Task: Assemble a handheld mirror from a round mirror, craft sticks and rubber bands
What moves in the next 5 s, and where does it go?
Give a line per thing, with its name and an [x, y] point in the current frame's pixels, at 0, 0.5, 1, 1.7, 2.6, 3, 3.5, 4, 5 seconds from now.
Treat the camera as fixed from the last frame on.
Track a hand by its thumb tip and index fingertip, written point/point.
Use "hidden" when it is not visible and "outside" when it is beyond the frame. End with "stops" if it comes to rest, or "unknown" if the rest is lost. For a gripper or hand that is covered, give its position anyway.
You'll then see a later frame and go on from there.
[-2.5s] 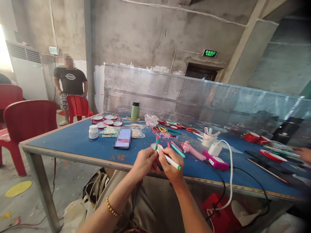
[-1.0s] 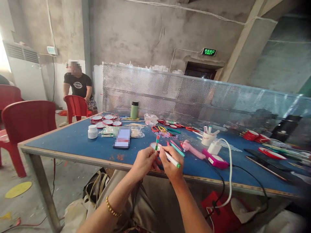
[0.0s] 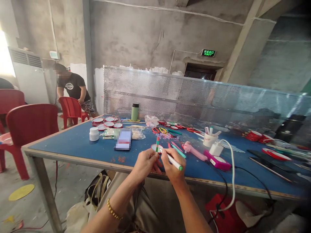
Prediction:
green and red striped craft stick: [157, 145] [156, 144] [156, 144] [156, 144] [157, 143] [156, 143] [151, 139] [152, 140] [162, 145]
white marker with green end: [173, 161] [171, 161] [193, 154] [203, 155] [178, 139] [175, 142] hidden hidden [177, 141]
round mirror with red rim: [156, 148] [156, 148] [156, 148] [156, 148] [156, 148] [156, 148] [157, 148] [152, 140] [157, 138]
left hand: [162, 153]/[159, 160] [161, 152]/[159, 159] [161, 152]/[158, 158] [160, 152]/[158, 157] [157, 151]/[154, 154] [156, 151]/[154, 154] [153, 147]/[150, 148] [154, 148]/[152, 148] [159, 154]/[163, 152]
right hand: [164, 150]/[162, 154] [162, 152]/[161, 155] [181, 146]/[178, 146] [201, 150]/[192, 145] [178, 139]/[181, 143] [176, 143]/[175, 142] [161, 144]/[161, 145] [151, 142]/[155, 140] [196, 147]/[196, 152]

